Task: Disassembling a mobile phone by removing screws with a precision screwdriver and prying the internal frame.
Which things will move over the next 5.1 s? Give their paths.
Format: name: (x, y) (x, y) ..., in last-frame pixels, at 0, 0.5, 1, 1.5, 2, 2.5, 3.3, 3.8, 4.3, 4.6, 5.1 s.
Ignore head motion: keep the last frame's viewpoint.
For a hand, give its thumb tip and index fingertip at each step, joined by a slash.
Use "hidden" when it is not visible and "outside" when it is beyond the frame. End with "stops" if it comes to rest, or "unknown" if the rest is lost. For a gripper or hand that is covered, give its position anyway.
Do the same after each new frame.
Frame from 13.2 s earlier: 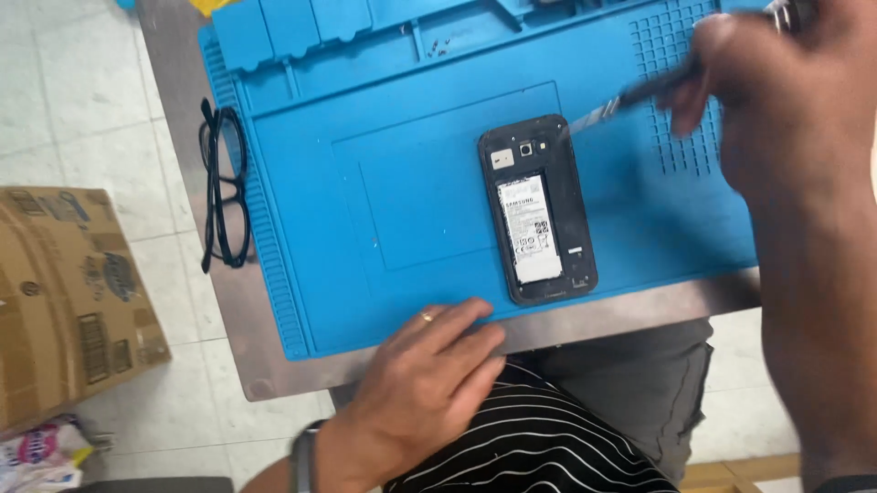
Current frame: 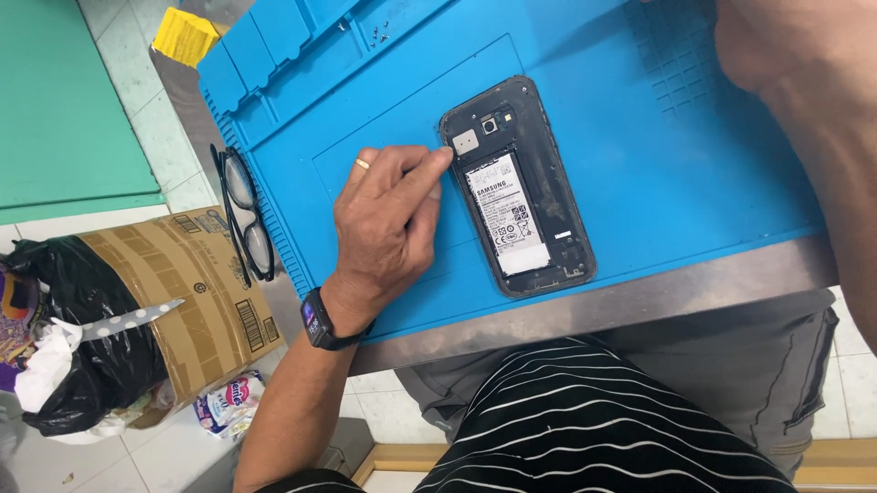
black precision screwdriver: hidden hidden outside (552, 103) (558, 102) (559, 102) (444, 142) (483, 114) (491, 112) (488, 113) (477, 128)
left hand: (428, 180)/(454, 156) (431, 188)/(463, 161) (410, 180)/(437, 155) (414, 180)/(436, 156) (412, 179)/(434, 158) (416, 175)/(435, 157) (425, 178)/(430, 162) (418, 172)/(435, 161) stops

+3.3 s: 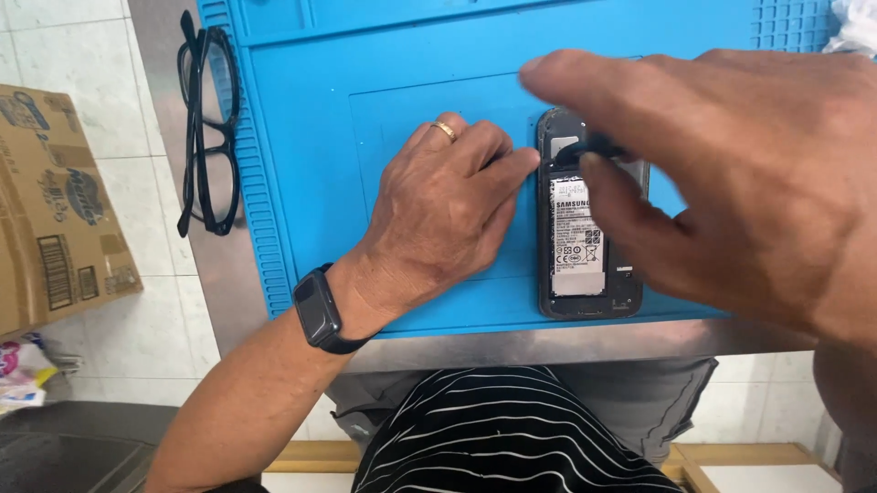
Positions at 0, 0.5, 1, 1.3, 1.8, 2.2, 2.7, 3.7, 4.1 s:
black precision screwdriver: (603, 145) (655, 132) (660, 133) (661, 133) (644, 144) (611, 145) (611, 125) (620, 120) (577, 132)
left hand: (502, 169)/(527, 154) (503, 159)/(535, 156) (506, 157)/(531, 153) (507, 156)/(530, 155) (510, 159)/(530, 154) (500, 160)/(521, 161) (498, 158)/(514, 164) (498, 156)/(508, 166) (495, 156)/(501, 171)
right hand: (611, 146)/(546, 76) (653, 123)/(641, 34) (653, 126)/(643, 39) (656, 126)/(644, 39) (634, 145)/(609, 68) (569, 132)/(559, 88) (573, 132)/(551, 55) (545, 127)/(564, 64) (566, 134)/(530, 105)

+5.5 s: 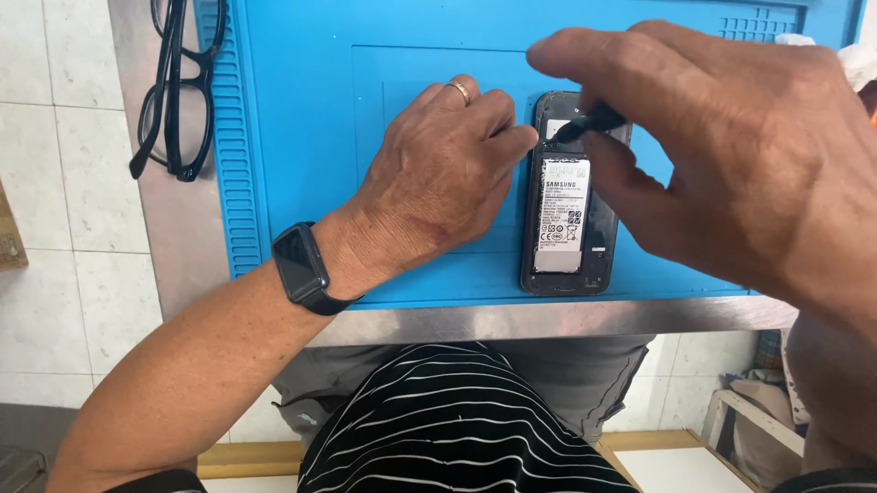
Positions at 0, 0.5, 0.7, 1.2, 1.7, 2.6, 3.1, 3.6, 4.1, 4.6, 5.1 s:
black precision screwdriver: (600, 119) (601, 121) (623, 114) (624, 114) (619, 119) (652, 137) (600, 137) (664, 124) (651, 112) (610, 122) (654, 113)
left hand: (493, 129)/(498, 148) (486, 128)/(501, 150) (495, 130)/(503, 148) (499, 132)/(504, 147) (491, 128)/(500, 151) (490, 130)/(498, 153) (491, 133)/(504, 147) (500, 132)/(507, 149) (486, 131)/(499, 152) (489, 136)/(521, 139) (482, 131)/(504, 149)
right hand: (607, 120)/(544, 63) (584, 101)/(555, 70) (553, 105)/(584, 29) (596, 112)/(590, 51) (598, 119)/(580, 54) (582, 108)/(599, 77) (611, 108)/(539, 89) (580, 98)/(635, 53) (581, 93)/(607, 50) (605, 124)/(567, 69) (601, 97)/(597, 62)

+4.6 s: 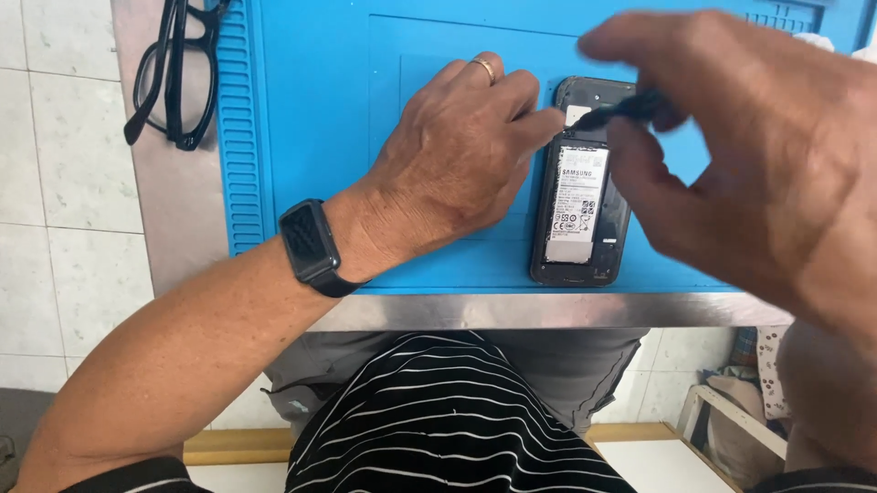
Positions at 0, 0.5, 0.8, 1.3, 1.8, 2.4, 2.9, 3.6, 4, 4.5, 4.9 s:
black precision screwdriver: (636, 108) (680, 101) (682, 101) (641, 106) (642, 114) (663, 93) (650, 100) (640, 124) (625, 100) (666, 112) (598, 127)
left hand: (505, 120)/(538, 124) (498, 114)/(520, 134) (496, 111)/(521, 132) (498, 113)/(524, 130) (494, 116)/(521, 131) (501, 114)/(522, 132) (496, 112)/(520, 131) (500, 111)/(537, 111) (506, 117)/(526, 126) (516, 112)/(510, 141) (521, 115)/(519, 136)
right hand: (630, 111)/(597, 51) (626, 82)/(626, 45) (609, 89)/(638, 43) (632, 96)/(605, 89) (630, 119)/(624, 87) (637, 88)/(650, 78) (626, 90)/(618, 48) (600, 94)/(555, 112) (595, 97)/(579, 98) (668, 101)/(685, 122) (628, 116)/(612, 130)

